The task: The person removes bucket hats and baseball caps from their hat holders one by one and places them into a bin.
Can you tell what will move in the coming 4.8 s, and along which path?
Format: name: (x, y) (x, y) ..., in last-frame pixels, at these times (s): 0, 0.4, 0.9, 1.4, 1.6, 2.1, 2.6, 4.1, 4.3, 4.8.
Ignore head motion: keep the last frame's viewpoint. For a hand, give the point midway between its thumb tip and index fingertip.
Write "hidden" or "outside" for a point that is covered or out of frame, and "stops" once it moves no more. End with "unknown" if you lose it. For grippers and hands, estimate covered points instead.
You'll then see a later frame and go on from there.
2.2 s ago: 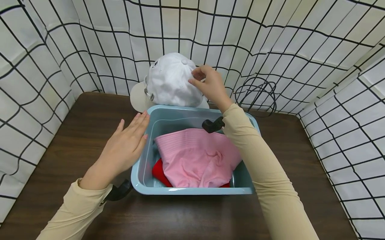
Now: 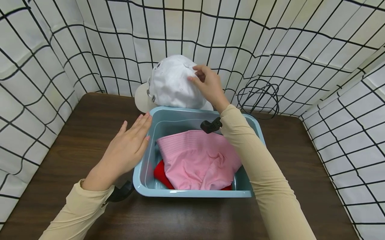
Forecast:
white baseball cap with black monogram logo: (176, 83) (175, 83) (176, 83) (178, 80) (180, 79) (176, 81) (175, 82) (187, 74) (190, 71) (198, 67)
right hand: (183, 75) (181, 79) (184, 75) (188, 68) (190, 66) (186, 71) (178, 74) (193, 62) (197, 59) (208, 54)

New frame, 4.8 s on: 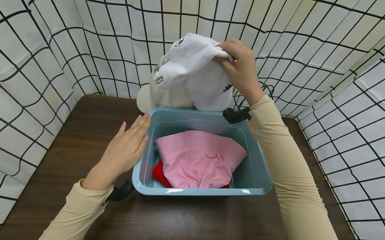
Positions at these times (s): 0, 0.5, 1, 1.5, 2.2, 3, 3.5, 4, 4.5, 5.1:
white baseball cap with black monogram logo: (196, 68) (199, 71) (206, 81) (212, 109) (202, 149) (193, 157) (194, 159) (194, 163) stops
right hand: (206, 56) (209, 60) (218, 59) (217, 87) (190, 132) (175, 149) (172, 148) (170, 153) (171, 155) (162, 150)

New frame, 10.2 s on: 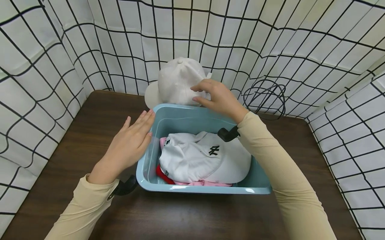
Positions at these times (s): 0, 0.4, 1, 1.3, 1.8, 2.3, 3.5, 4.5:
off-white COLORADO baseball cap: (179, 83) (179, 83) (179, 83) (178, 85) (179, 85) (180, 85) (174, 80) (171, 79)
right hand: (185, 96) (186, 79) (187, 75) (187, 77) (188, 74) (186, 71) (166, 55) (160, 65)

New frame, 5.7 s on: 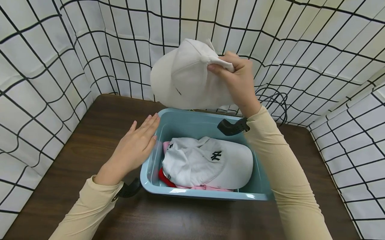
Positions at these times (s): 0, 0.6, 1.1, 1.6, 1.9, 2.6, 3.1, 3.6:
off-white COLORADO baseball cap: (192, 77) (205, 117) (209, 138) (214, 159) (211, 159) stops
right hand: (202, 66) (222, 83) (236, 126) (232, 149) (232, 152) (218, 137) (204, 148) (205, 154)

